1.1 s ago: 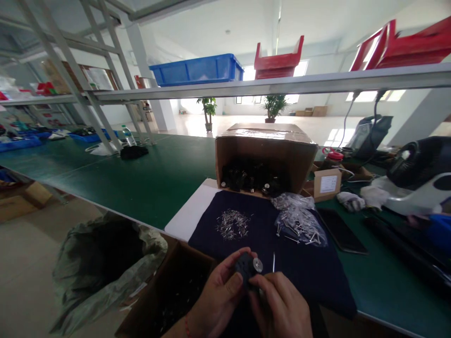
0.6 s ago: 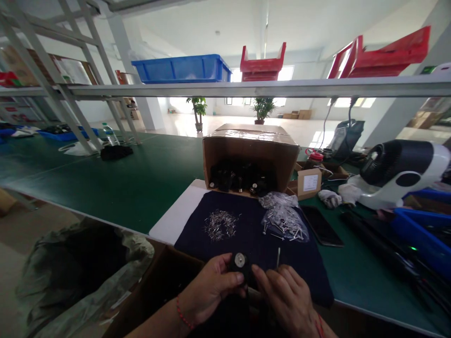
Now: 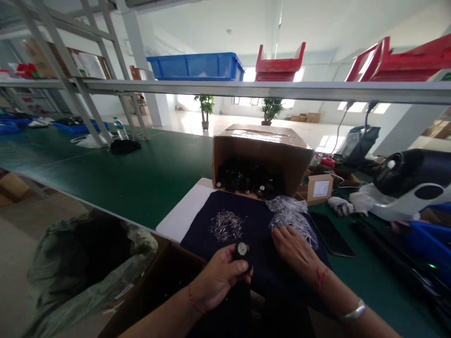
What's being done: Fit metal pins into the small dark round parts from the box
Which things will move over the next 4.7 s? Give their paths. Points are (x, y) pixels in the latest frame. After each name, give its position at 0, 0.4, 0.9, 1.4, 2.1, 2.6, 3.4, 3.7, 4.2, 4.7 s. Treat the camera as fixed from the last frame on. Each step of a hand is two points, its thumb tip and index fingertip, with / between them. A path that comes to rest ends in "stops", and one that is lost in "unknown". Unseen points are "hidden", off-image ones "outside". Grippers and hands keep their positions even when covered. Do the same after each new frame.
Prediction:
dark round part with silver disc: (242, 254) (242, 253) (246, 254) (253, 249) (261, 248) (262, 249) (265, 260) (250, 272) hidden hidden
dark round part with silver disc: hidden hidden hidden hidden hidden hidden hidden hidden (266, 188) (252, 209)
slim metal hand tool: (289, 272) (290, 272) (289, 281) (274, 255) (283, 248) (286, 252) (292, 261) (292, 253) hidden hidden
left hand: (254, 266)/(249, 259) (249, 259)/(248, 251) (252, 262)/(252, 252) (260, 262)/(259, 254) (263, 264)/(263, 258) (262, 262)/(262, 259) (260, 265)/(259, 259) (246, 276)/(244, 270) unknown
right hand: (278, 236)/(274, 245) (270, 256)/(267, 253) (269, 262)/(264, 263) (263, 261)/(261, 270) (275, 229)/(286, 254) (272, 241)/(282, 273) (292, 240)/(297, 267) (298, 231)/(293, 249) (267, 190)/(272, 188) (257, 203)/(260, 207)

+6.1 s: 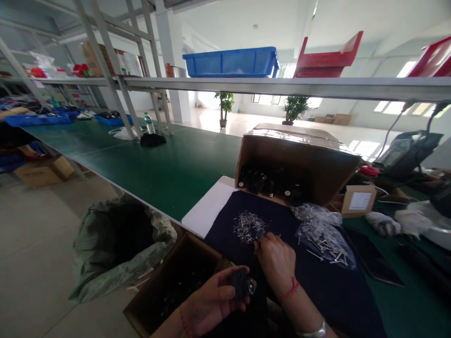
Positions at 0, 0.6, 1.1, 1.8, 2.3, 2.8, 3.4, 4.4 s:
dark round part with silver disc: (242, 284) (258, 281) (265, 290) (281, 288) (279, 279) (279, 268) (279, 257) (290, 261)
slim metal hand tool: hidden (277, 266) (282, 270) (310, 302) (317, 288) (322, 276) (305, 266) (314, 265)
silver metal pin: hidden hidden hidden hidden (315, 254) (291, 275) (285, 269) hidden
left hand: (234, 295)/(246, 271) (252, 279)/(266, 272) (263, 299)/(272, 276) (280, 304)/(279, 266) (297, 300)/(285, 286) (289, 281)/(285, 265) (290, 274)/(289, 267) (291, 280)/(295, 276)
right hand: (260, 242)/(260, 250) (262, 285)/(265, 297) (268, 291)/(273, 309) (291, 316)/(279, 305) (323, 265)/(316, 263) (303, 279)/(296, 279) (291, 273)/(285, 274) (312, 237)/(314, 263)

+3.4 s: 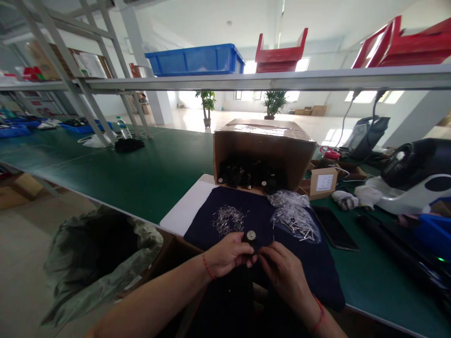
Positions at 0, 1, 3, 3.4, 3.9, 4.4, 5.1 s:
dark round part with silver disc: (249, 241) (261, 244) hidden hidden hidden hidden hidden
dark round part with silver disc: hidden hidden hidden hidden (240, 241) (234, 256) (225, 281)
slim metal hand tool: (273, 246) (279, 243) hidden hidden (259, 220) (247, 263) hidden
right hand: (262, 254)/(257, 257) (275, 218)/(280, 242) (272, 193)/(272, 193) (281, 199)/(271, 194) (259, 237)/(247, 234) (235, 292)/(228, 285) (247, 235)/(235, 228)

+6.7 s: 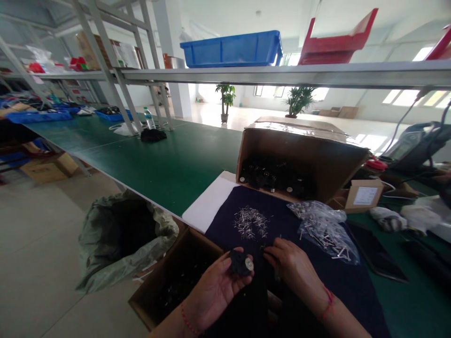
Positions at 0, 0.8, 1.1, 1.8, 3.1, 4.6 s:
dark round part with silver disc: (241, 263) (228, 228) (256, 260) (271, 286) (285, 281) (285, 265)
slim metal hand tool: hidden (297, 282) (308, 280) (298, 298) (315, 303) (324, 303)
left hand: (231, 257)/(241, 249) (219, 224)/(225, 219) (244, 255)/(255, 242) (267, 288)/(274, 266) (293, 301)/(291, 284) (297, 280)/(292, 268)
right hand: (267, 253)/(264, 254) (288, 269)/(284, 274) (291, 282)/(285, 287) (284, 291)/(276, 300) (311, 327)/(285, 304) (307, 281)/(298, 286)

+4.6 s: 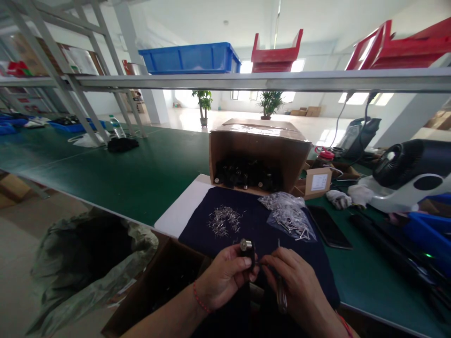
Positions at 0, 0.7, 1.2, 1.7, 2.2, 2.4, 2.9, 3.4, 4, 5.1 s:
dark round part with silver disc: (247, 253) (247, 245) (252, 242) (256, 241) (257, 241) (259, 243) (219, 278) hidden hidden hidden
slim metal hand tool: (280, 280) (273, 265) (268, 245) (275, 240) (280, 242) (280, 244) (281, 244) (276, 253) (275, 246) (253, 239)
silver metal pin: (258, 263) (256, 254) hidden hidden hidden hidden hidden hidden hidden hidden
left hand: (255, 263)/(255, 254) (256, 256)/(255, 249) (258, 255)/(257, 247) (259, 257)/(262, 250) (258, 257)/(262, 253) (259, 258)/(262, 253) (225, 285)/(222, 280) unknown
right hand: (267, 263)/(261, 270) (262, 254)/(257, 259) (261, 248)/(259, 257) (271, 217)/(278, 240) (267, 228)/(278, 257) (268, 231)/(275, 263) (291, 227)/(280, 240) (280, 229)/(275, 234) (289, 229)/(280, 242) (238, 254)/(232, 253)

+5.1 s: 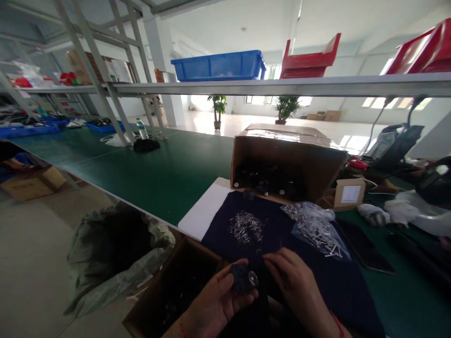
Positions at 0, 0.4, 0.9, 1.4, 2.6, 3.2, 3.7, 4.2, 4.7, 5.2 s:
dark round part with silver disc: (244, 279) (231, 261) (233, 263) (249, 272) (258, 274) (272, 276) (272, 267) (266, 257) (270, 248) (278, 249)
slim metal hand tool: (282, 252) (279, 253) (276, 255) (272, 257) (281, 270) (328, 269) (316, 260) (303, 252) (294, 252) (303, 254)
silver metal pin: hidden hidden hidden hidden hidden hidden (320, 251) (279, 267) hidden hidden
left hand: (233, 275)/(244, 263) (222, 259)/(231, 253) (223, 262)/(232, 256) (243, 273)/(252, 260) (256, 292)/(255, 256) (290, 292)/(280, 282) (288, 281)/(280, 273) (275, 269)/(273, 256) (278, 264)/(278, 258) (280, 265)/(282, 260)
right hand: (266, 266)/(259, 263) (266, 245)/(262, 248) (265, 247)/(262, 251) (259, 273)/(256, 282) (264, 296)/(260, 293) (321, 284)/(305, 275) (326, 253)/(326, 263) (289, 265)/(283, 271) (283, 262)/(277, 267) (308, 226)/(309, 252)

